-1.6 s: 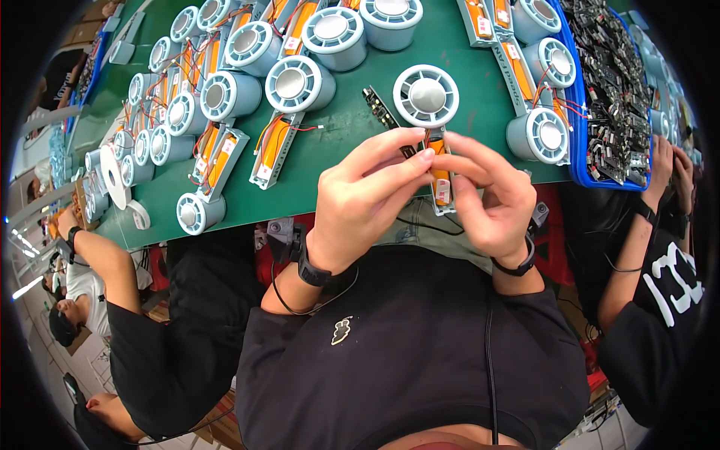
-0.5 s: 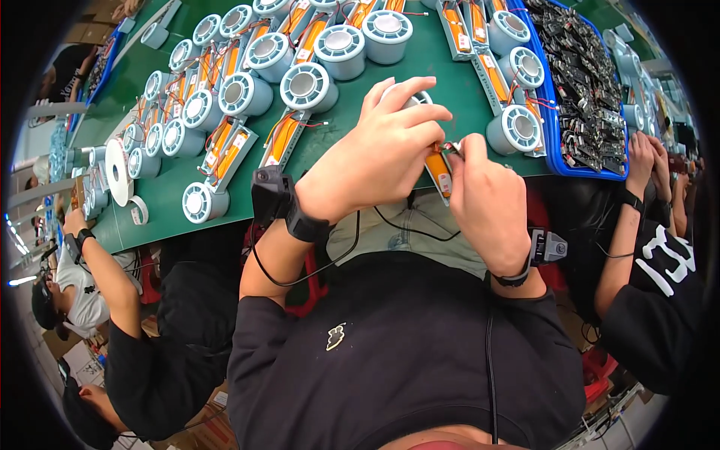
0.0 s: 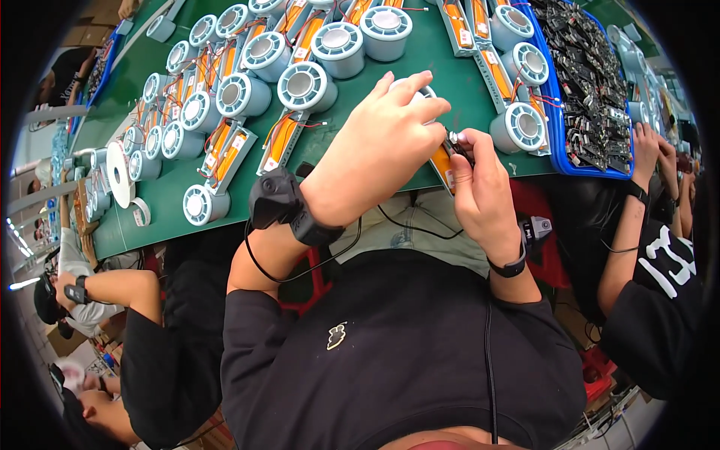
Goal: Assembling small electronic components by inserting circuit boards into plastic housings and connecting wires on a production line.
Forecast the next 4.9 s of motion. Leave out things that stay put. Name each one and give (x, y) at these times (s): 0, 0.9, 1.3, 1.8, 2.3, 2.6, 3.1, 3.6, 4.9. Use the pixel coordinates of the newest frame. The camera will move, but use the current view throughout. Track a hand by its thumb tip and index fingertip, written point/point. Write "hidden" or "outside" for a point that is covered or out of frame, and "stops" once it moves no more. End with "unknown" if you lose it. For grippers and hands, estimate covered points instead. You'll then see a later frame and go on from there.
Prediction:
light blue handheld fan housing with battery: (436, 152) (421, 113) (425, 110) (404, 14) outside outside outside hidden hidden
black circuit board: (461, 148) (446, 149) (449, 144) (442, 27) outside outside outside hidden hidden
light blue handheld fan housing with battery: (299, 100) (299, 100) (299, 100) (299, 100) (299, 100) (299, 100) (384, 99) (389, 92) (389, 92)
black circuit board: hidden hidden hidden hidden hidden hidden hidden (384, 199) (375, 138)
left hand: (418, 141)/(427, 133) (415, 145)/(414, 139) (416, 147)/(413, 141) (373, 50)/(383, 44) outside (298, 140)/(264, 109) (413, 153)/(365, 112) (378, 196)/(379, 160) (381, 156)/(381, 119)
right hand: (455, 157)/(458, 139) (453, 153)/(448, 132) (469, 160)/(452, 133) (499, 159)/(478, 123) (448, 169)/(443, 153) (484, 194)/(476, 179) (592, 109)/(595, 100) (416, 211)/(399, 189) (394, 141)/(390, 125)

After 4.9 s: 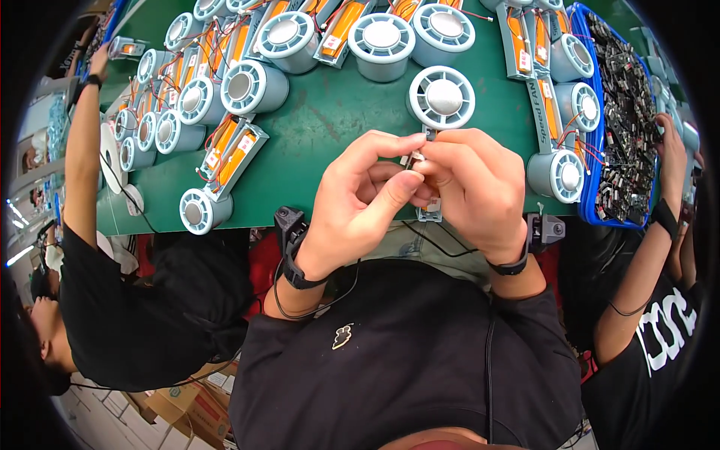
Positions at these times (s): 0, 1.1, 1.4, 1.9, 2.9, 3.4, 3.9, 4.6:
black circuit board: (412, 163) (370, 162) (394, 163) (398, 162) (391, 157) (407, 162) (405, 163) (396, 117)
left hand: (416, 185)/(423, 143) (390, 175)/(392, 131) (405, 173)/(410, 140) (408, 179)/(410, 139) (416, 167)/(430, 151) (410, 170)/(423, 146) (397, 166)/(421, 143) (403, 163)/(411, 139)
right hand: (431, 167)/(433, 153) (459, 161)/(474, 163) (429, 156)/(423, 145) (428, 159)/(421, 147) (430, 172)/(430, 157) (451, 156)/(449, 145) (431, 160)/(430, 147) (431, 156)/(418, 132)

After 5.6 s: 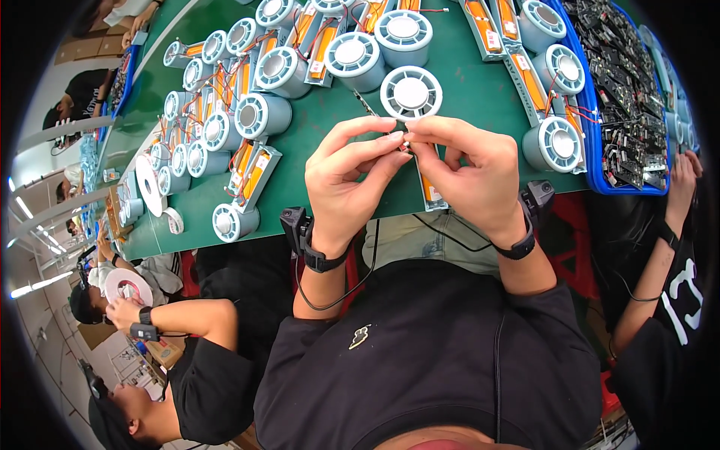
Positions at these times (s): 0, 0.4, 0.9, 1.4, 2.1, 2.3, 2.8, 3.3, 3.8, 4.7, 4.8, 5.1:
light blue handheld fan housing with battery: (413, 108) (413, 108) (413, 108) (413, 108) (415, 115) (416, 113) (423, 117) (415, 119) (421, 119) outside outside outside
black circuit board: (375, 115) (373, 115) (378, 109) (424, 192) (474, 148) (470, 147) (482, 154) (463, 148) (459, 149) outside outside outside
left hand: (399, 155)/(400, 133) (395, 154)/(400, 138) (400, 157)/(406, 141) (418, 165)/(426, 136) (450, 158)/(448, 148) (435, 141)/(438, 134) (429, 154)/(424, 140) (416, 145)/(420, 131) (418, 147)/(420, 139) outside outside (277, 204)/(251, 188)
right hand: (421, 145)/(410, 120) (423, 150)/(414, 119) (427, 163)/(414, 110) (432, 191)/(436, 175) (479, 172)/(483, 156) (474, 159)/(475, 136) (476, 156)/(476, 132) (450, 159)/(454, 124) (470, 167)/(457, 140) (475, 152)/(467, 128) (475, 154)/(468, 130) (461, 170)/(457, 148)

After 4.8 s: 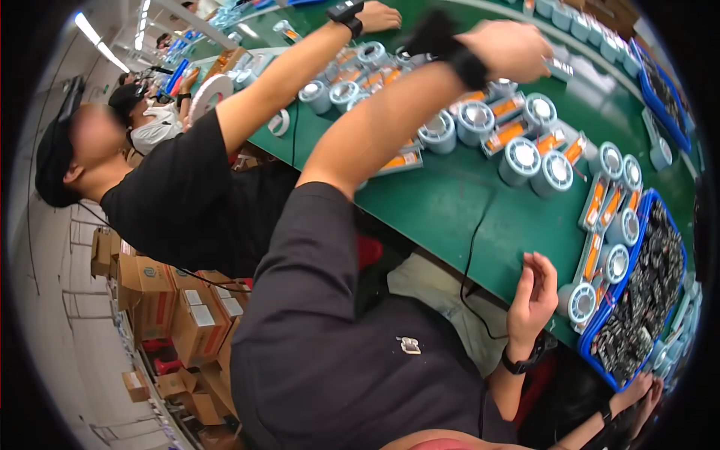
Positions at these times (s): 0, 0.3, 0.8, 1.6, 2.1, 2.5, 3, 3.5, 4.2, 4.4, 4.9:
light blue handheld fan housing with battery: (549, 65) (562, 79) (562, 79) (562, 79) (562, 79) (562, 79) hidden hidden hidden hidden hidden
black circuit board: (560, 70) (569, 77) (586, 93) (586, 93) (586, 93) (586, 93) hidden hidden hidden hidden hidden
light blue handheld fan housing with battery: (385, 166) (369, 168) (509, 218) (516, 220) stops
black circuit board: hidden hidden hidden (509, 271) (513, 258) (514, 259) (459, 216) (474, 233) (486, 237) stops
left hand: (533, 73)/(532, 63) (382, 191)/(377, 164) (487, 221)/(511, 226) (506, 293)/(524, 271) (512, 266)/(522, 248) (508, 289)/(518, 274) (477, 239)/(479, 233) (473, 238)/(484, 215) (482, 243)/(495, 231) (488, 242)/(501, 228) (485, 241)/(497, 233)
right hand: (528, 272)/(535, 255) (516, 274)/(524, 260) (638, 294)/(643, 290) (506, 286)/(510, 277) (518, 270)/(525, 249) (533, 283)/(534, 281) (531, 256)/(537, 245) (494, 247)/(495, 231) (496, 248)/(504, 230) (501, 247)/(502, 233) (499, 249)/(504, 238)

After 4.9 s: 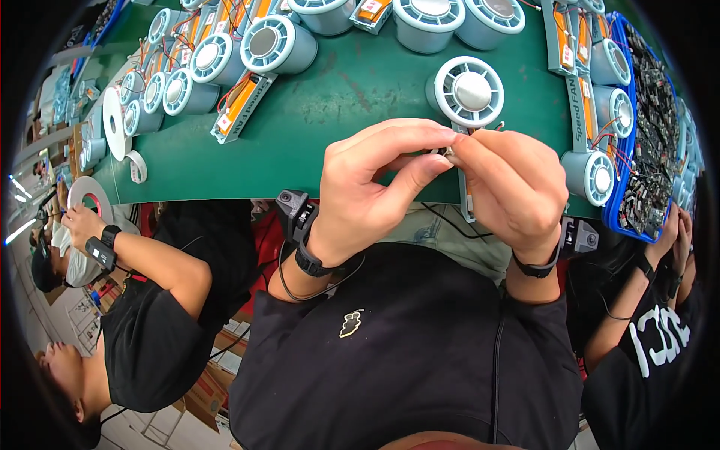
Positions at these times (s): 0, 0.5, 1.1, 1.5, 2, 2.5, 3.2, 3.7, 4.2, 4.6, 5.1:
black circuit board: (440, 153) (435, 152) (429, 152) (436, 143) (448, 152) (444, 161) (411, 133) (413, 97) (411, 98) (400, 94) (399, 94)
left hand: (433, 156)/(446, 136) (445, 177)/(463, 166) (423, 164)/(432, 126) (428, 157)/(444, 120) (440, 155)/(455, 133) (432, 157)/(447, 148) (426, 159)/(448, 137) (428, 160)/(446, 136) (424, 159)/(441, 139) stops
right hand: (459, 154)/(461, 140) (469, 164)/(493, 130) (477, 139)/(472, 128) (464, 138)/(459, 132) (462, 147)/(464, 138) (482, 168)/(496, 148) (462, 154)/(457, 147) (461, 152)/(454, 136) (457, 155)/(462, 137) (462, 164)/(466, 107) (462, 158)/(455, 133)

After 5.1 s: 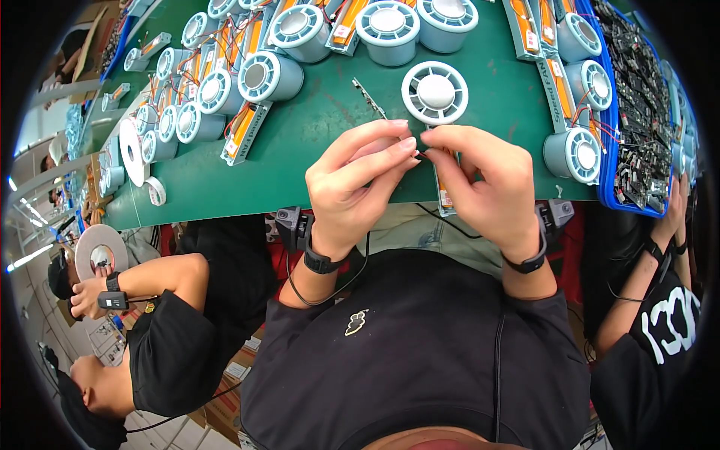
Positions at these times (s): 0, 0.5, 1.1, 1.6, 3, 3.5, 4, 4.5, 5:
light blue handheld fan housing with battery: (436, 110) (436, 110) (436, 110) (447, 115) (441, 101) (452, 98) outside outside outside
black circuit board: (375, 106) (385, 105) (415, 148) (464, 156) (481, 140) (491, 144) outside outside outside
light blue handheld fan housing with battery: hidden hidden hidden hidden (120, 65) (120, 65) (120, 65) outside outside
left hand: (407, 159)/(415, 142) (408, 165)/(422, 149) (405, 166)/(417, 129) (440, 137)/(455, 134) (431, 138)/(441, 129) (442, 135)/(437, 130) outside outside outside
right hand: (441, 155)/(427, 132) (440, 161)/(432, 157) (448, 188)/(464, 185) (475, 182)/(480, 166) (464, 152)/(475, 120) (495, 147)/(478, 130) (508, 157)/(496, 122) (503, 162)/(494, 135) (476, 190)/(464, 169)

